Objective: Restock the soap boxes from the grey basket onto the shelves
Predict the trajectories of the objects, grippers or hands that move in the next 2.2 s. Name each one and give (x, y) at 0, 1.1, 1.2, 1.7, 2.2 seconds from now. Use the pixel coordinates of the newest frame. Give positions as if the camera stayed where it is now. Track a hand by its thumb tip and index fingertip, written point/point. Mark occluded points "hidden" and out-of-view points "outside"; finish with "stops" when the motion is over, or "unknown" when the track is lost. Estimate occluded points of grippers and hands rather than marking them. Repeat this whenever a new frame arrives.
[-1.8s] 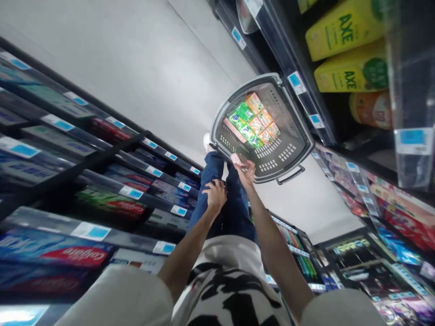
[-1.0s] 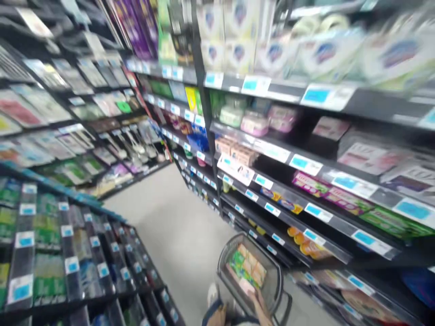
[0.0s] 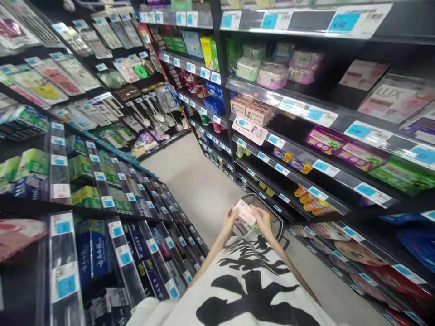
pink soap box: (245, 213) (248, 215) (247, 215) (240, 217) (253, 163)
left hand: (240, 208)/(239, 208) (243, 224)/(237, 203) (242, 224)/(235, 204) (233, 218)/(229, 208) (231, 180)/(236, 178)
right hand: (253, 208)/(251, 213) (250, 216)/(256, 205) (249, 216)/(256, 205) (243, 215)/(242, 215) (254, 164)/(258, 162)

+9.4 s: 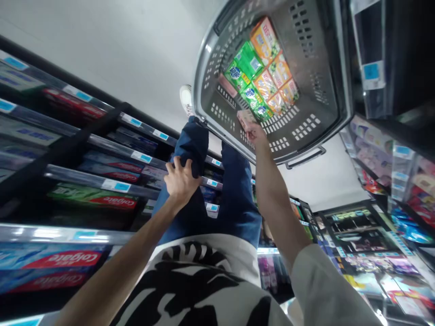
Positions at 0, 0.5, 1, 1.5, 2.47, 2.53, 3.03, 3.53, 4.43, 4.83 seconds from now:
pink soap box: (247, 121) (252, 172) outside hidden hidden hidden hidden hidden hidden hidden
left hand: (200, 174)/(191, 161) (199, 203)/(196, 189) outside/(197, 316) unknown
right hand: (247, 127)/(248, 126) (256, 185)/(259, 177) outside unknown

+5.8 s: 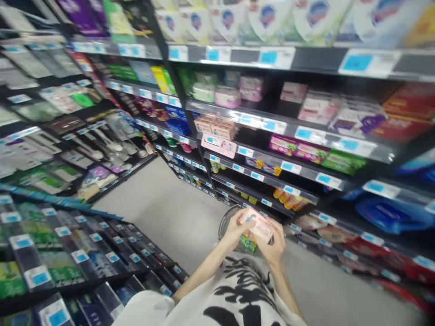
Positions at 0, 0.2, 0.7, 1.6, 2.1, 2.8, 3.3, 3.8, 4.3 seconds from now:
pink soap box: (257, 225) (243, 218) (223, 196) (211, 117) (219, 118) (222, 119) (223, 120) (223, 120) hidden
left hand: (254, 221)/(251, 210) (241, 214)/(240, 212) (215, 189)/(220, 188) (198, 175)/(202, 177) (200, 175)/(204, 177) (204, 181)/(208, 182) (207, 203)/(211, 203) (226, 232)/(225, 231) (231, 248)/(229, 249)
right hand: (256, 230)/(264, 223) (242, 224)/(247, 214) (220, 194)/(227, 194) (202, 116)/(213, 113) (206, 114)/(215, 119) (208, 115)/(216, 122) (223, 199)/(223, 198) (239, 214)/(239, 213) (248, 236)/(247, 230)

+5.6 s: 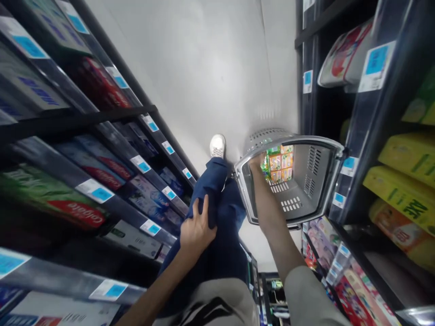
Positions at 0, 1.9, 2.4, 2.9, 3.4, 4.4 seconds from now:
pink soap box: hidden (253, 160) outside hidden hidden hidden
left hand: (214, 224)/(206, 196) (215, 226)/(210, 207) (222, 308)/(222, 282) unknown

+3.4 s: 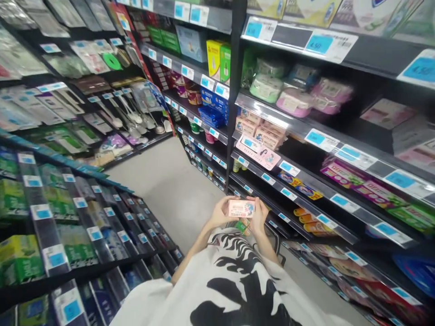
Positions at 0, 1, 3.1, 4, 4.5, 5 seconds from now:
pink soap box: (241, 208) (224, 207) (235, 207) (280, 140) (285, 136) (287, 136)
left hand: (239, 222)/(235, 199) (232, 213)/(233, 209) (229, 219)/(239, 211) (215, 205)/(219, 204) (212, 207)/(216, 208) (213, 208)/(217, 207)
right hand: (257, 198)/(249, 199) (227, 201)/(224, 198) (234, 202)/(226, 201) (281, 140)/(289, 138) (279, 132)/(291, 130) (278, 125)/(292, 129)

